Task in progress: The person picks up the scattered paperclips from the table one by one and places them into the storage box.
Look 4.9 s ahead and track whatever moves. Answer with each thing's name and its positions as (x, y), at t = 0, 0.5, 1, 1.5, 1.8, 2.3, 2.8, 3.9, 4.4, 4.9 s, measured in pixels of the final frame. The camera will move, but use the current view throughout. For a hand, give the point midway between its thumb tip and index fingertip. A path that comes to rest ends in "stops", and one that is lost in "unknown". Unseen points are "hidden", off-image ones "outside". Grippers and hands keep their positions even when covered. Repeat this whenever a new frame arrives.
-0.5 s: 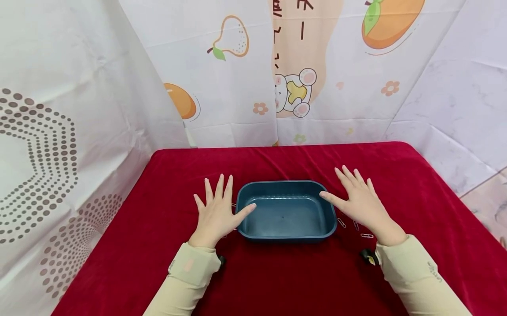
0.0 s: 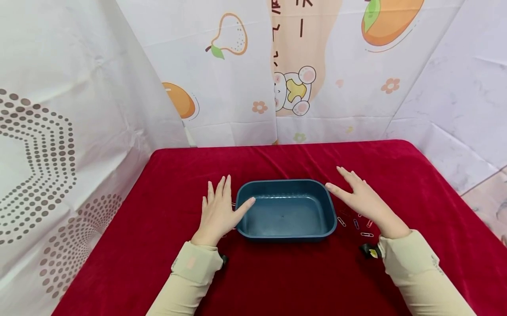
yellow paperclip: hidden (349, 202) (349, 202) (349, 202) (349, 202) (349, 202) (348, 202) (347, 196) (340, 188) (329, 179)
left hand: (238, 188) (241, 191) (242, 192) (239, 196) (238, 198) stops
right hand: (333, 177) (341, 179) (349, 183) (351, 188) (350, 194) (351, 202) (352, 207) (351, 200) (345, 190) (333, 180)

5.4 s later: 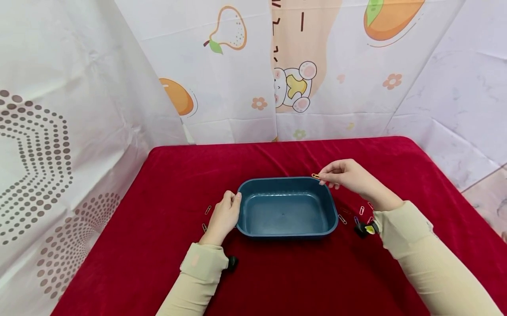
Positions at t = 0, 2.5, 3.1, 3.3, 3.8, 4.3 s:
yellow paperclip: (315, 176) (276, 194) (279, 203) stops
right hand: (319, 177) (277, 195) (278, 192) (278, 187) (287, 177) (306, 175)

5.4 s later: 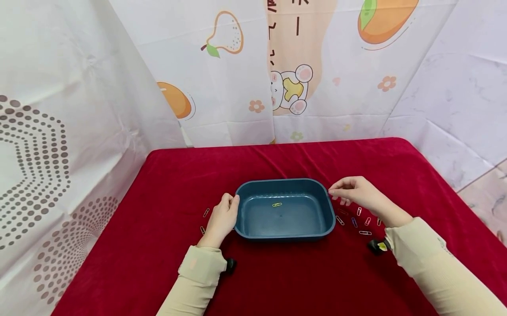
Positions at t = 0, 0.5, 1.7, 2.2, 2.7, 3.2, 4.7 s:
red paperclip: (342, 212) (342, 212) (342, 212) (342, 212) (341, 212) (341, 211) (310, 180)
right hand: (330, 193) (337, 200) (341, 213) (341, 215) (343, 219) (344, 217) (312, 182)

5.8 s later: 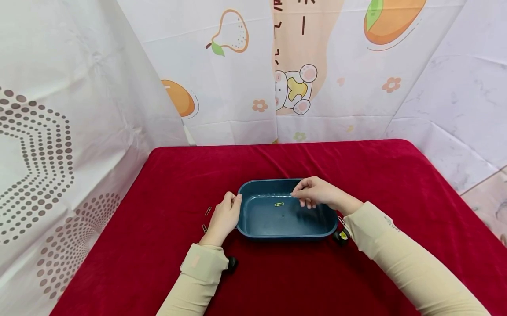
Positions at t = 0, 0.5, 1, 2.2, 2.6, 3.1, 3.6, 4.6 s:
red paperclip: (290, 196) (291, 197) (291, 213) stops
right hand: (292, 196) (293, 198) (299, 192) (335, 205) (339, 210) (342, 221) stops

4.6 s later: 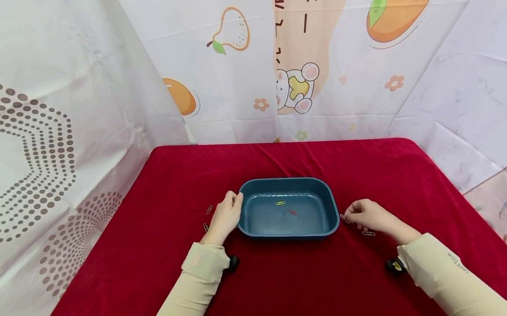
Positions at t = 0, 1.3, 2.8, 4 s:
white paperclip: (343, 217) (322, 186) (290, 203) (288, 214)
right hand: (345, 222) (320, 184) (290, 199) (291, 197)

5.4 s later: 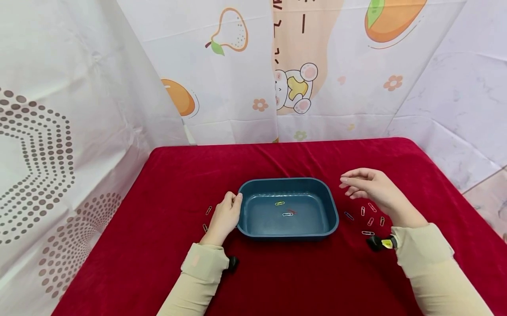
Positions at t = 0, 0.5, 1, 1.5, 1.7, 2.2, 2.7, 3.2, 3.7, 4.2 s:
right hand: (345, 179) (358, 186) (366, 190) (370, 194) (370, 195) (369, 199) (368, 202) stops

